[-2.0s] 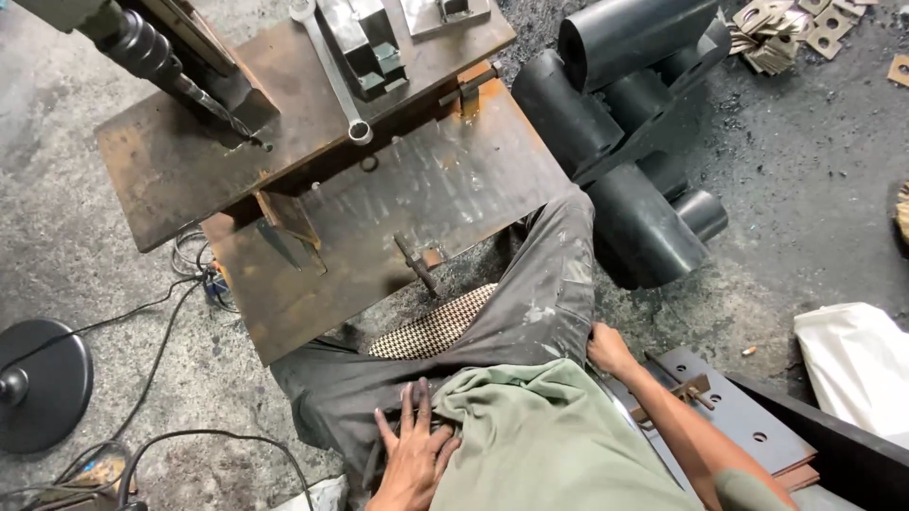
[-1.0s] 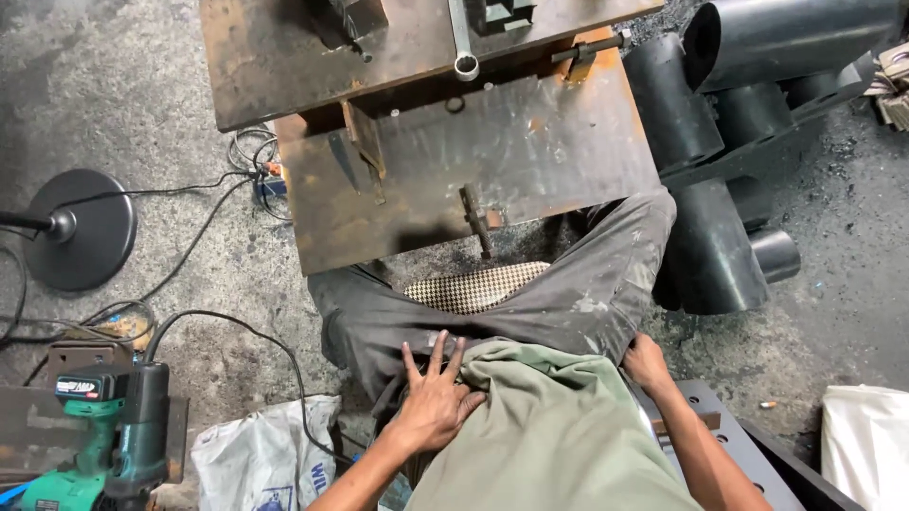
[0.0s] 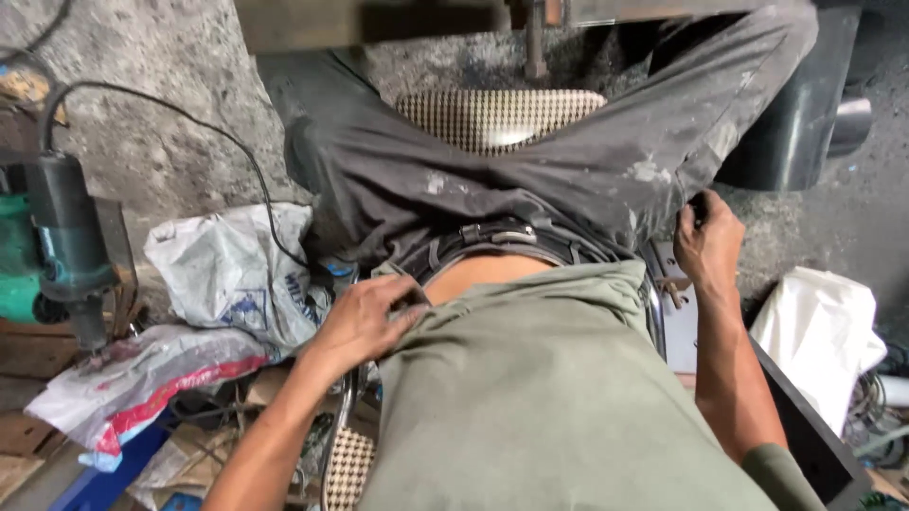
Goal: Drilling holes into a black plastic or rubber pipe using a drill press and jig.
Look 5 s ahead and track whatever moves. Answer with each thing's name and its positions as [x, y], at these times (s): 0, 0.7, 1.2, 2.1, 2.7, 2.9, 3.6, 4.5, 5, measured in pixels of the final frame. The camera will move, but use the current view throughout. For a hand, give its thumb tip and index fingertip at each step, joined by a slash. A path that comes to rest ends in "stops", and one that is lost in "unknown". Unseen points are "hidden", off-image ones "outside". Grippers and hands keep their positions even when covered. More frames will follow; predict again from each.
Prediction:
left hand: [422, 312]/[414, 295] [472, 291]/[490, 270] [410, 337]/[407, 327] [518, 88]/[504, 44] [529, 39]/[533, 16] [515, 38]/[521, 12] [527, 27]/[531, 5] [525, 26]/[529, 9] [480, 69]/[480, 55]
right hand: [688, 206]/[694, 195] [689, 197]/[707, 183] [676, 213]/[692, 204] [706, 154]/[713, 138] [640, 295]/[634, 303] [614, 293]/[619, 280] outside outside unknown

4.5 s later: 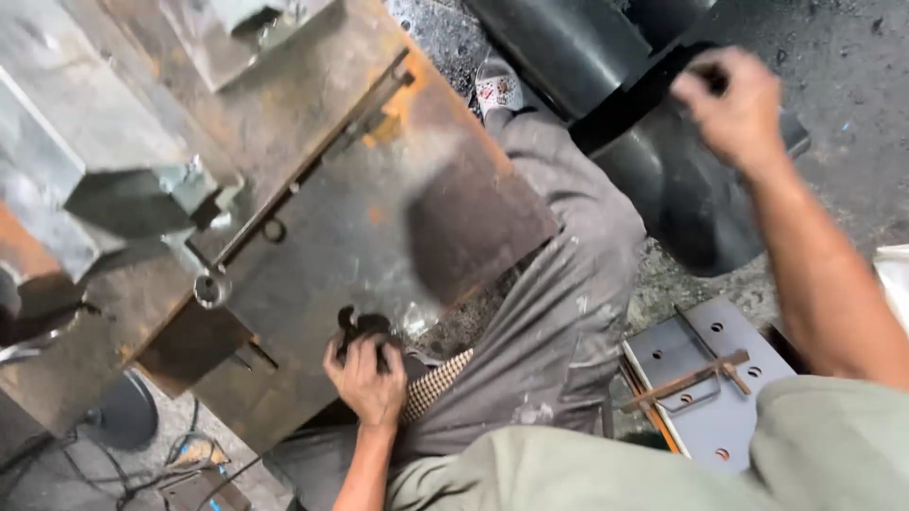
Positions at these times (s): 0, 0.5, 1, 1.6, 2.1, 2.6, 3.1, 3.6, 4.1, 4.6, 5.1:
black rubber pipe section: hidden hidden hidden [654, 32] outside [721, 161] [541, 392] [504, 350] [464, 455] [450, 343] [454, 402]
left hand: [386, 341]/[380, 333] [383, 364]/[377, 356] [376, 361]/[370, 354] [502, 156]/[487, 124] outside [609, 172]/[583, 187] [400, 450]/[410, 453] outside outside/[385, 500] [433, 401]/[399, 382] outside/[372, 488]

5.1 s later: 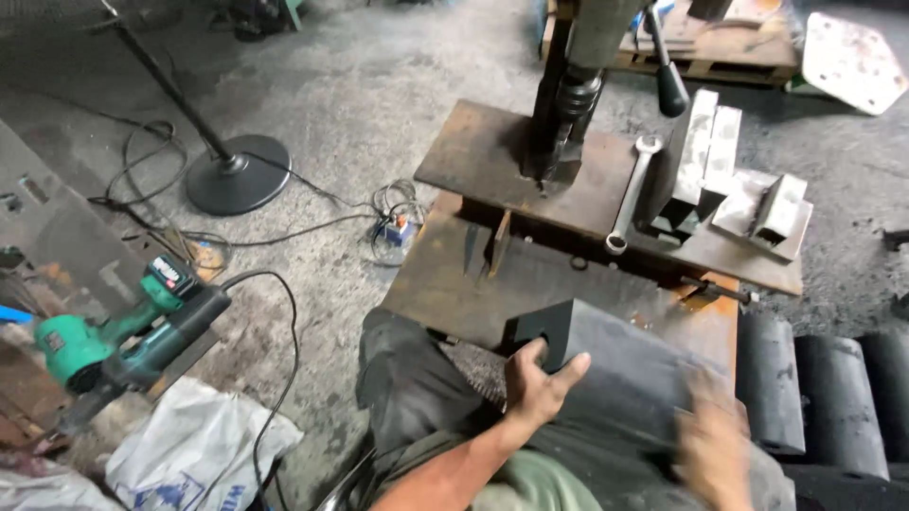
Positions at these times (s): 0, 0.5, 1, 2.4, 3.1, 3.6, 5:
black rubber pipe section: [632, 376] [629, 388] [644, 399] [595, 405] [622, 397] [611, 308] [582, 281]
left hand: [584, 360]/[550, 349] [588, 371]/[543, 378] [583, 381]/[539, 344] [567, 374]/[537, 321] [593, 371]/[565, 365] [561, 293]/[539, 275] [511, 284]/[503, 282]
right hand: [679, 421]/[681, 379] [607, 374]/[604, 326] unknown

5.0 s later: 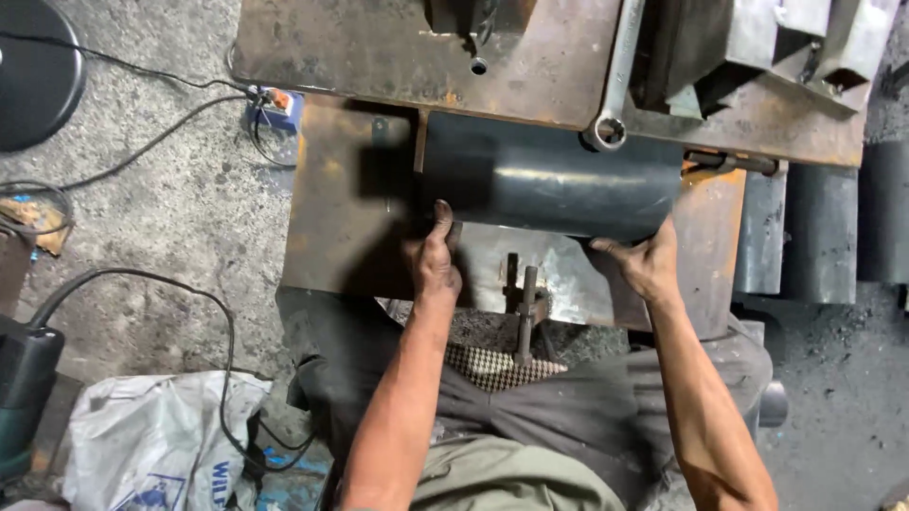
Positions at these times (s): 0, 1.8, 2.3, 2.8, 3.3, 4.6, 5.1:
long welded steel tube spacer: [731, 50] hidden hidden [706, 200] [518, 232] [493, 229] [492, 213]
jig clamping bolt: [527, 314] [541, 300] [532, 307] [529, 305] [511, 319] [548, 369] [548, 369]
left hand: [445, 209]/[433, 199] [551, 338]/[530, 337] [540, 340]/[519, 345] [541, 339]/[533, 335] [526, 352]/[518, 340] [441, 270]/[422, 269] [480, 333]/[474, 325]

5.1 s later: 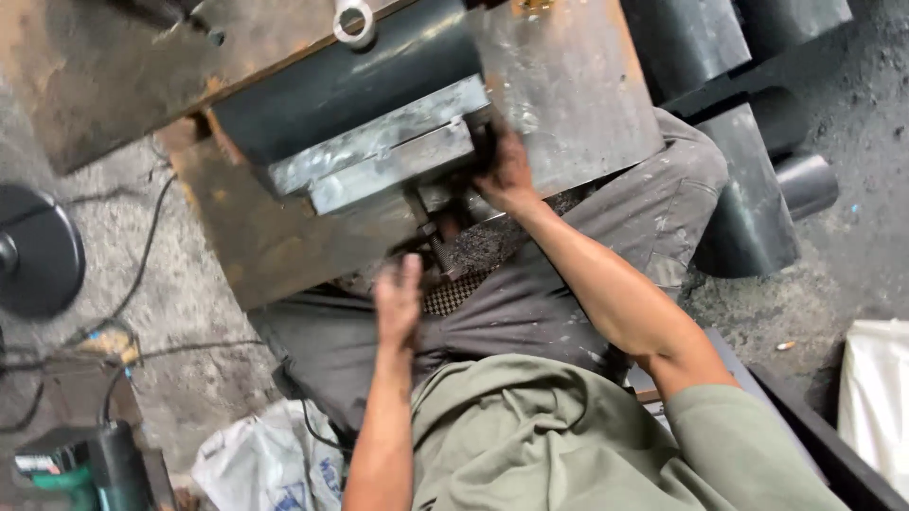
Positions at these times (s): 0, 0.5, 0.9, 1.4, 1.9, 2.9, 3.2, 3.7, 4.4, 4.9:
long welded steel tube spacer: [386, 146] [409, 143] [420, 143] [434, 134] [441, 125] [450, 125] [437, 135] [423, 138] [413, 151] [438, 150]
jig clamping bolt: [430, 238] [407, 243] [414, 237] [402, 237] [417, 237] [413, 233] [412, 226] [419, 225] [441, 222] [451, 228]
left hand: [409, 256]/[413, 254] [458, 267]/[456, 259] [473, 261]/[468, 253] [463, 263]/[456, 252] [475, 260]/[471, 250] [466, 259]/[476, 245] [470, 257]/[456, 245] [485, 258]/[468, 255] [488, 244]/[489, 259] [495, 254]/[497, 264]
right hand: [474, 172]/[491, 111] [458, 172]/[493, 114] [461, 171]/[497, 112] [474, 171]/[508, 106] [471, 172]/[504, 115] [487, 166]/[544, 93] [477, 170]/[534, 99] [466, 171]/[526, 96] [463, 181]/[517, 100] [477, 189]/[532, 119]

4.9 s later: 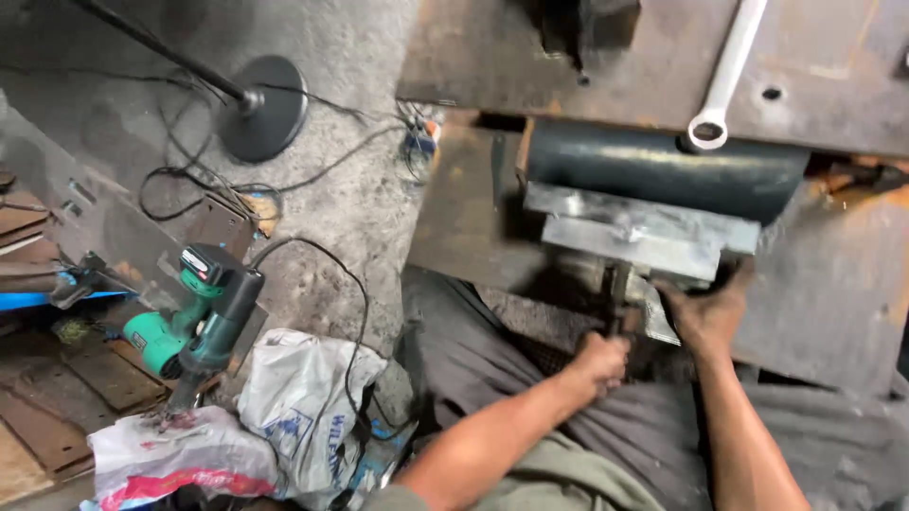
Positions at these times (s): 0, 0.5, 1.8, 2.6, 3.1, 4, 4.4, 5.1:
long welded steel tube spacer: [639, 231] [638, 241] [625, 229] [626, 256] [640, 253] [639, 243] stops
steel plate with short square tube: hidden outside outside outside outside outside [834, 259] [760, 239]
jig clamping bolt: [618, 301] [618, 306] [593, 305] [589, 331] [606, 318] [592, 306] [573, 288] [577, 331]
left hand: [626, 345]/[624, 354] [637, 349]/[629, 354] [613, 343]/[598, 353] [606, 356]/[598, 366] [628, 359]/[603, 365] [614, 341]/[609, 348] [597, 324]/[585, 334] [579, 362]/[559, 335]
right hand: [655, 282]/[749, 254] [658, 286]/[747, 253] [645, 283]/[730, 235] [647, 296]/[716, 266] [676, 301]/[733, 266] outside [829, 272]/[872, 228] [751, 246]/[774, 215]

